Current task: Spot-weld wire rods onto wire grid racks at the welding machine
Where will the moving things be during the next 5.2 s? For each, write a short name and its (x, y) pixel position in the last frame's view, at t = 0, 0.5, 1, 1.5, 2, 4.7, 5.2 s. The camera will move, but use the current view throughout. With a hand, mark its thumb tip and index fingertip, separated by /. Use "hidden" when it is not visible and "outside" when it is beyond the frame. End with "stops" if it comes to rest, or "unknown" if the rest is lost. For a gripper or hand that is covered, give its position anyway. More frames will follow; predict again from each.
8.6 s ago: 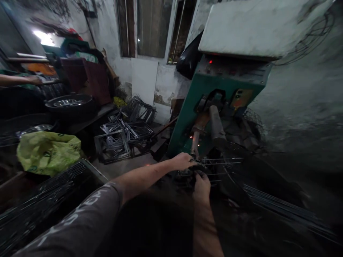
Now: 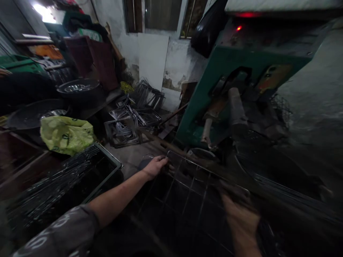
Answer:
wire grid rack: (194, 203) (192, 201) (191, 203) (191, 205) (192, 202) (214, 182) (211, 182)
short bent wire rod: hidden (205, 185) (204, 183) (202, 179) (201, 177) (206, 155) (206, 156)
left hand: (170, 158)/(171, 161) (170, 158)/(171, 162) (169, 158)/(170, 162) (169, 158)/(170, 162) (168, 158)/(170, 158) (188, 144)/(189, 148) (188, 144)/(189, 148)
right hand: (224, 187)/(221, 183) (220, 193)/(217, 189) (214, 192)/(209, 188) (212, 190)/(209, 190) (212, 185)/(209, 184) (233, 169)/(229, 172) (217, 164)/(230, 169)

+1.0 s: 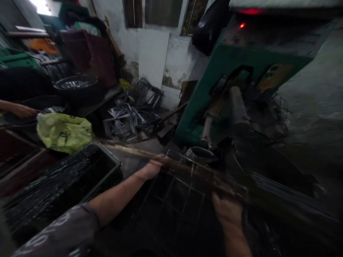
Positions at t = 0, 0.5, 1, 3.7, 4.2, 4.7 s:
wire grid rack: (192, 201) (192, 203) (192, 201) (214, 181) stops
short bent wire rod: (204, 181) (201, 178) (201, 175) (207, 154) stops
left hand: (170, 157)/(170, 161) (170, 157)/(170, 160) (169, 157)/(171, 157) (189, 144)/(189, 147) stops
right hand: (214, 190)/(209, 187) (212, 188)/(209, 189) (212, 184)/(209, 183) (232, 168)/(228, 171) (217, 163)/(229, 167) (215, 162)/(227, 167)

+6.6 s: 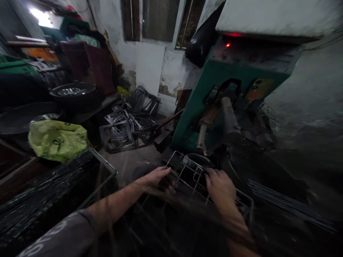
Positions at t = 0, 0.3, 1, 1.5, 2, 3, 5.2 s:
wire grid rack: (193, 200) (192, 199) (199, 191) (203, 185) (203, 186) (191, 183) (194, 196)
short bent wire rod: (193, 168) (191, 166) (198, 162) (200, 157) (199, 156) (195, 155) (199, 161)
left hand: (172, 168)/(175, 174) (171, 168)/(176, 174) (177, 162)/(181, 168) (182, 156)/(187, 163) (182, 156)/(187, 162) (165, 156)/(168, 160) (165, 159)/(170, 164)
right hand: (208, 174)/(206, 171) (207, 174)/(205, 172) (213, 167)/(211, 165) (217, 160)/(215, 159) (214, 158)/(212, 157) (231, 177)/(228, 179) unknown

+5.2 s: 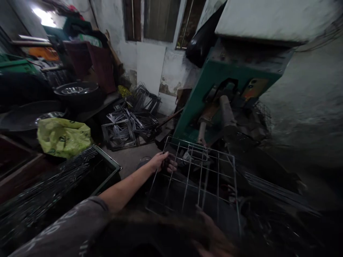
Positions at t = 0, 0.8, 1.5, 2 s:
wire grid rack: (196, 184) (196, 180) (205, 168) (204, 169)
short bent wire rod: (199, 153) (199, 151) (207, 143) (205, 143)
left hand: (169, 152)/(173, 157) (170, 151)/(173, 156) (179, 142)/(182, 146) (180, 141)/(183, 146)

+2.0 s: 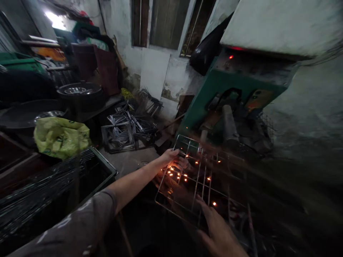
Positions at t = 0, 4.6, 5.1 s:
wire grid rack: (205, 182) (187, 179) (199, 180)
left hand: (181, 149)/(184, 154) (175, 177)/(171, 175) (175, 177)/(172, 174)

